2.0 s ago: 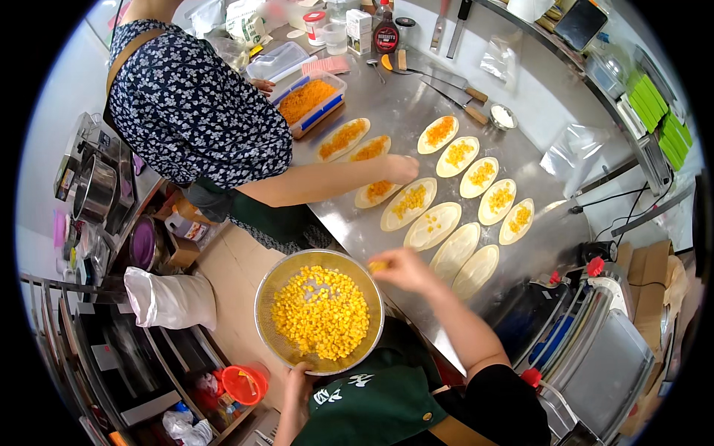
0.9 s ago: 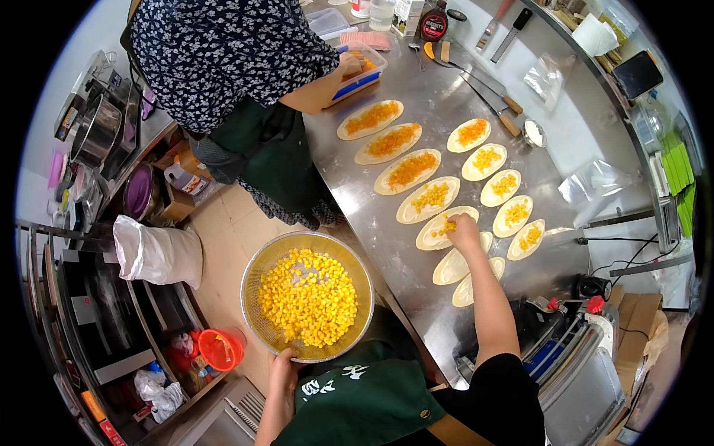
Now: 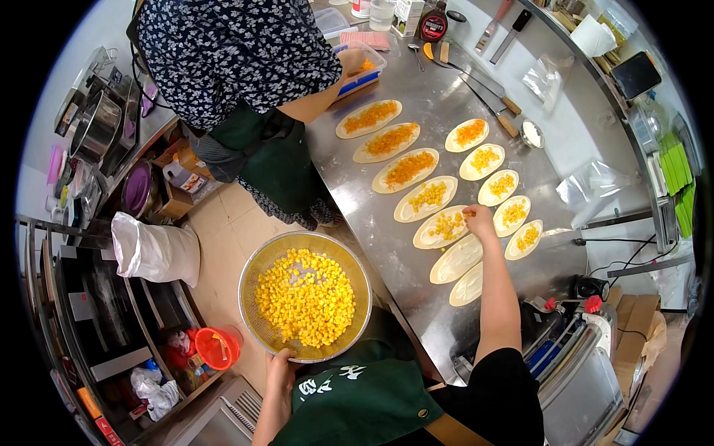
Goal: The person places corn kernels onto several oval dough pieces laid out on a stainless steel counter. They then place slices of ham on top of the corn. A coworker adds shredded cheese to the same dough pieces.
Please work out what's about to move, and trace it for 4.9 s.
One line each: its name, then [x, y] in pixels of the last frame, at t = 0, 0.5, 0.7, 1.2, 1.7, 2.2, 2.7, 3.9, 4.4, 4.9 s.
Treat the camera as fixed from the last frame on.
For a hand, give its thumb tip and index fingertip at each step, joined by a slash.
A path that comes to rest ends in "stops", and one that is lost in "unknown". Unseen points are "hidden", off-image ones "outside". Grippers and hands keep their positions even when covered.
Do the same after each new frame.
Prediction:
handful of corn kernels: [464, 213] [465, 215] [465, 215] [467, 221] [446, 225] stops
right hand: [467, 216]/[463, 212] [466, 219]/[462, 211] [465, 218]/[463, 210] [464, 221]/[465, 219] [463, 233]/[463, 231] [459, 238]/[460, 237] [453, 236]/[454, 235] [446, 214]/[447, 212] [453, 229]/[454, 228] [456, 231]/[455, 228]

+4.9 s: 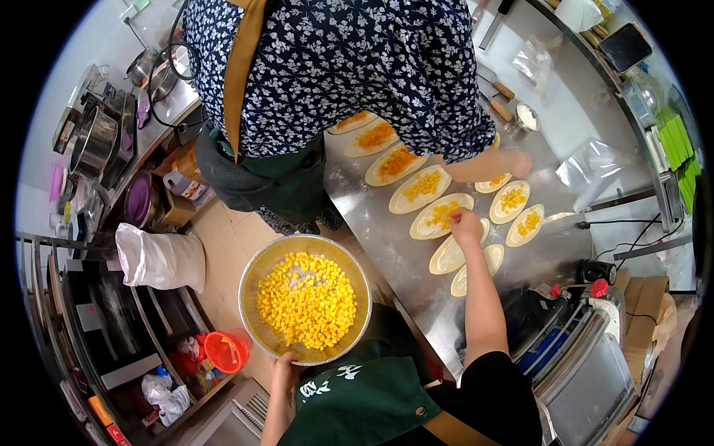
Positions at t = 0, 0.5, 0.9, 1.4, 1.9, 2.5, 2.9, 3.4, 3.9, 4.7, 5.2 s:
metal colander of corn kernels: [305, 299] [306, 301] [308, 301] [317, 296] [314, 297] [313, 295] [310, 296] [311, 297] [312, 296] [319, 297] [319, 296]
handful of corn kernels: hidden hidden hidden hidden hidden [451, 254] [455, 254] [466, 244] [459, 249] stops
right hand: [454, 220]/[453, 217] [450, 222]/[452, 222] [448, 222]/[450, 220] [310, 327]/[296, 311] [309, 323]/[307, 318] [443, 256]/[446, 248] [452, 256]/[454, 245] [471, 243]/[470, 232] [478, 238]/[475, 232] [321, 321]/[317, 312] [327, 316]/[327, 315]

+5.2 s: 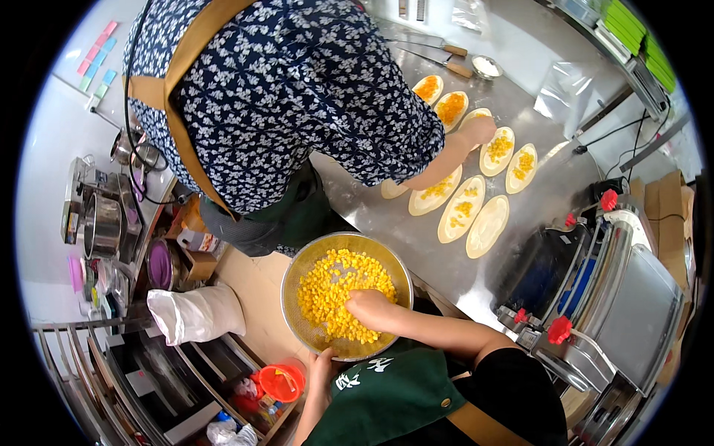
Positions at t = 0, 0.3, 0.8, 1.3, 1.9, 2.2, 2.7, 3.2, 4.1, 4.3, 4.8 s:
handful of corn kernels: hidden [362, 296] [470, 198] [473, 197] [466, 208] [473, 200] [478, 190] [476, 190] [468, 198] stops
left hand: [334, 350]/[332, 336] [333, 346]/[328, 331] [328, 349]/[325, 334] [327, 350]/[322, 335] [325, 351]/[323, 336] [326, 351]/[323, 336] [327, 352]/[326, 337] [327, 352]/[325, 336] [329, 351]/[323, 337] [325, 353]/[318, 335] [320, 353]/[315, 333]
right hand: [357, 310]/[357, 309] [365, 301]/[359, 291] [466, 202]/[468, 196] [472, 200]/[473, 192] [463, 215]/[464, 205] [471, 205]/[471, 197] [481, 188]/[478, 185] [480, 186]/[476, 182] [380, 268]/[378, 261] [329, 319]/[328, 300] [341, 318]/[340, 317]

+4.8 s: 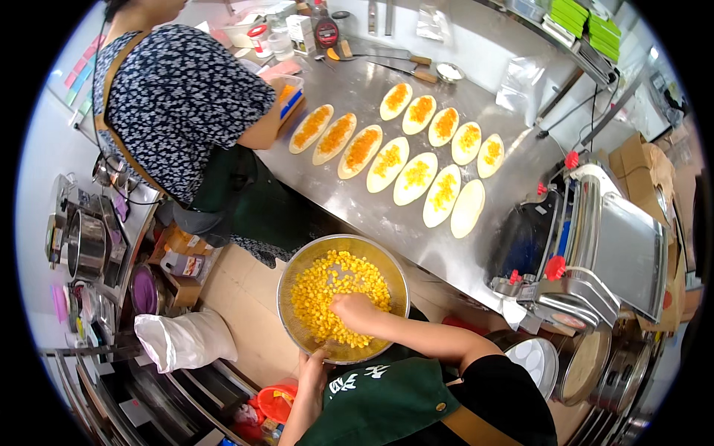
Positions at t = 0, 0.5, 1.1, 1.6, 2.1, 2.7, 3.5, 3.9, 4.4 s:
handful of corn kernels: hidden [370, 257] [412, 185] [421, 181] [433, 164] [438, 173] [447, 189] [458, 181] [457, 184]
left hand: [326, 352]/[318, 334] [340, 348]/[330, 333] [348, 357]/[336, 344] [348, 358]/[336, 345] [351, 358]/[339, 346] [350, 362]/[338, 349] [342, 364]/[331, 352] stops
right hand: [343, 312]/[341, 312] [373, 260]/[369, 254] [410, 190]/[411, 185] [420, 178]/[418, 172] [430, 161]/[429, 157] [438, 141]/[438, 133] [452, 183]/[448, 180] [459, 178]/[456, 176] [456, 183]/[456, 179]

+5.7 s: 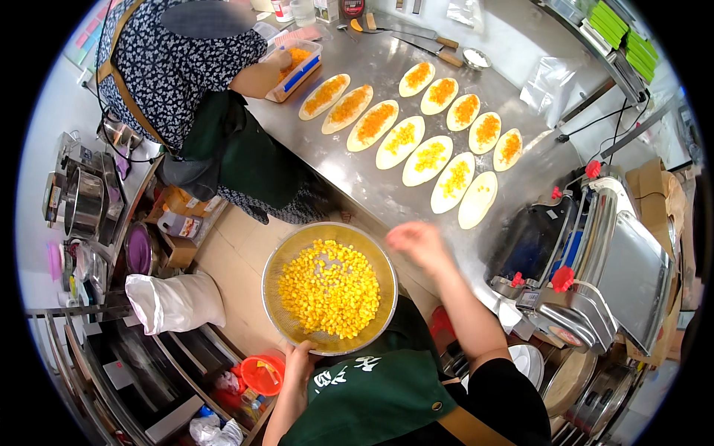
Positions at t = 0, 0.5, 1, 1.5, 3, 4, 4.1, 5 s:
metal colander of corn kernels: [329, 288] [337, 293] [337, 283] [341, 282] [342, 290] [352, 287] stops
handful of corn kernels: hidden hidden hidden [365, 285] [485, 190] [483, 196] stops
left hand: [312, 343]/[306, 326] [316, 345]/[312, 326] [319, 340]/[311, 317] [325, 341]/[318, 319] [330, 346]/[320, 326] [338, 343]/[331, 326] stops
right hand: [394, 239]/[392, 234] [314, 328]/[310, 312] [335, 307]/[334, 304] [364, 290]/[357, 284] [486, 186]/[486, 183] [362, 318]/[357, 300] [367, 313]/[361, 304] [451, 218]/[450, 210]

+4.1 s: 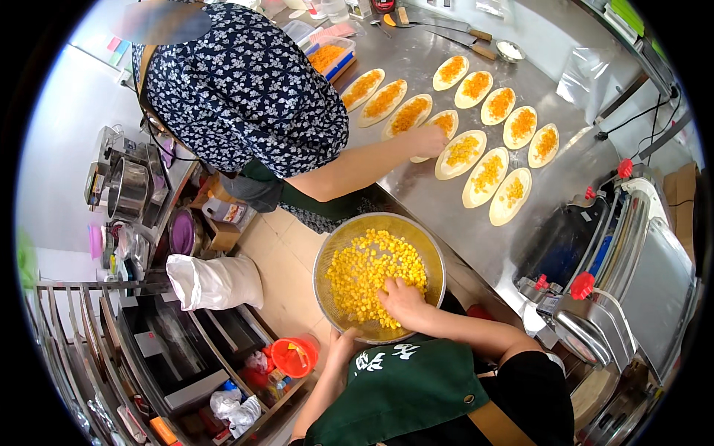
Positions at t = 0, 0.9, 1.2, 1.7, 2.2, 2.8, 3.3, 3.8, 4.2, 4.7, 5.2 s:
metal colander of corn kernels: [378, 278] [376, 276] [377, 277] [375, 276] [375, 276] [375, 276] [373, 277] [374, 277] [369, 278] [264, 314] [253, 330]
handful of corn kernels: hidden [486, 216] [513, 198] [509, 198] [512, 204] [521, 195] [523, 190] [524, 191] stops
left hand: [360, 329]/[358, 313] [358, 328]/[354, 311] [357, 328]/[351, 310] [355, 329]/[350, 311] [357, 327]/[356, 315] [357, 329]/[351, 313] [357, 330]/[351, 315] [357, 330]/[351, 316] [355, 332]/[351, 314] [283, 366]/[280, 350] [279, 371]/[275, 358]
right hand: [391, 302]/[387, 293] [482, 213]/[481, 205] [509, 194]/[513, 190] [505, 195]/[509, 193] [511, 198]/[513, 194] [524, 183]/[525, 182] [523, 175]/[524, 177] [525, 182]/[524, 180] [527, 179]/[527, 180] [522, 185]/[520, 185] [529, 183]/[527, 183]

